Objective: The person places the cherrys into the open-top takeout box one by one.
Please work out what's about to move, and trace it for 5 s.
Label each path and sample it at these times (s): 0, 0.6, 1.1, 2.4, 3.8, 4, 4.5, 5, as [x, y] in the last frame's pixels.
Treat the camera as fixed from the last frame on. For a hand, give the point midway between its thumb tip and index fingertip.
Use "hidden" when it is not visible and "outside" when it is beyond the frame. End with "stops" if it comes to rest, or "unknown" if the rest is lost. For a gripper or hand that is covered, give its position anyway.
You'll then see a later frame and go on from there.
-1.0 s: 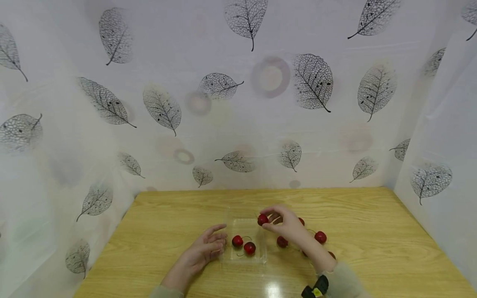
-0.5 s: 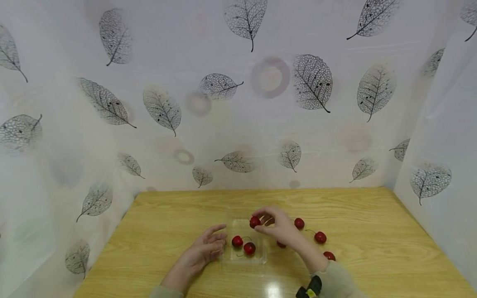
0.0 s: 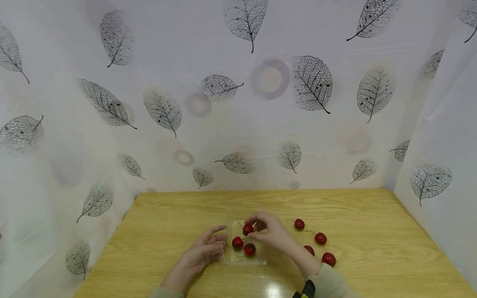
red cherry: [248, 229] [247, 235] [247, 237] [255, 239] stops
right hand: [246, 231] [246, 236] [245, 239] [245, 238] [255, 227] [259, 224] [270, 220] [283, 217]

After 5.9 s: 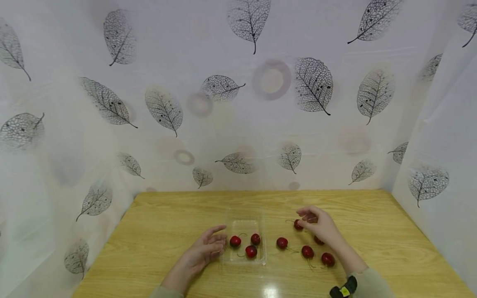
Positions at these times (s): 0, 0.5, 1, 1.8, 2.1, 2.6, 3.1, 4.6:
red cherry: [298, 224] [298, 224] [298, 224] [299, 223] [299, 223] [300, 222] [297, 218] [267, 217]
right hand: [298, 218] [299, 222] [298, 223] [297, 225] [297, 224] [298, 223] [295, 220] [265, 218]

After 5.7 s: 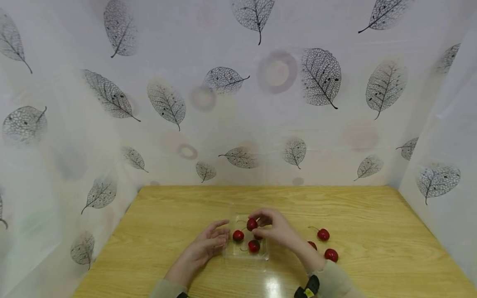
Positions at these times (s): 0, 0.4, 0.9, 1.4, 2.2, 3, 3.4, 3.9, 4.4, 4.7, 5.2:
red cherry: [252, 224] [250, 229] [248, 233] [248, 235] stops
right hand: [250, 225] [248, 231] [248, 234] [248, 235] [248, 232] [253, 226] [260, 223] [271, 220] [285, 217] [293, 216] [308, 215]

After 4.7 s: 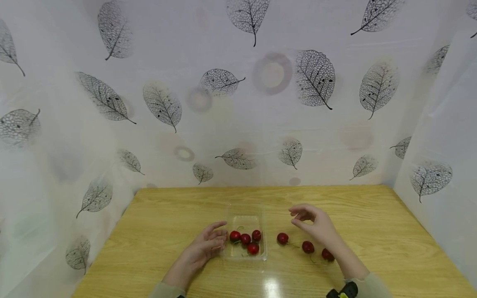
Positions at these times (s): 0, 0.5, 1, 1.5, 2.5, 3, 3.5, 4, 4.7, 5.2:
red cherry: [320, 234] [320, 234] [320, 234] [320, 234] [320, 234] [320, 233] [320, 233] [320, 232] [315, 229] [306, 227]
right hand: [290, 216] [304, 215] [315, 217] [321, 223] [321, 231] [319, 233] unknown

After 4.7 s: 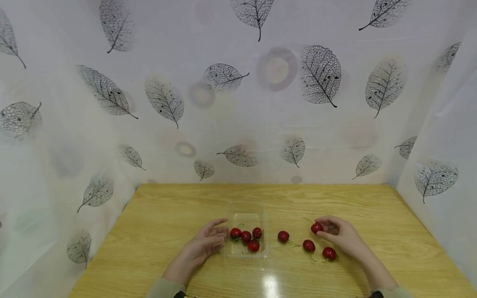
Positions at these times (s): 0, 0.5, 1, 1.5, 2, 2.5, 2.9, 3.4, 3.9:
red cherry: [317, 228] [308, 226] [295, 221] [284, 218] [274, 217] [265, 217] [257, 219] [251, 223] [248, 226]
right hand: [316, 229] [307, 225] [294, 221] [283, 217] [274, 216] [265, 217] [256, 219] [250, 223] [247, 226]

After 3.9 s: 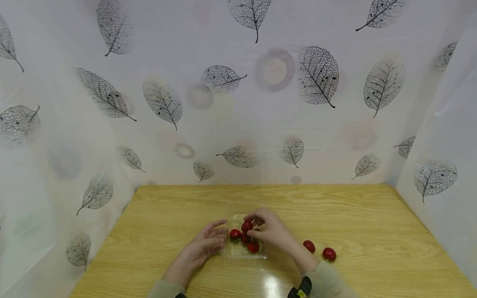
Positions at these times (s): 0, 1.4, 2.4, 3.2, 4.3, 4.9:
right hand: [246, 227] [246, 229] [253, 221] [272, 217] [304, 219] [315, 225]

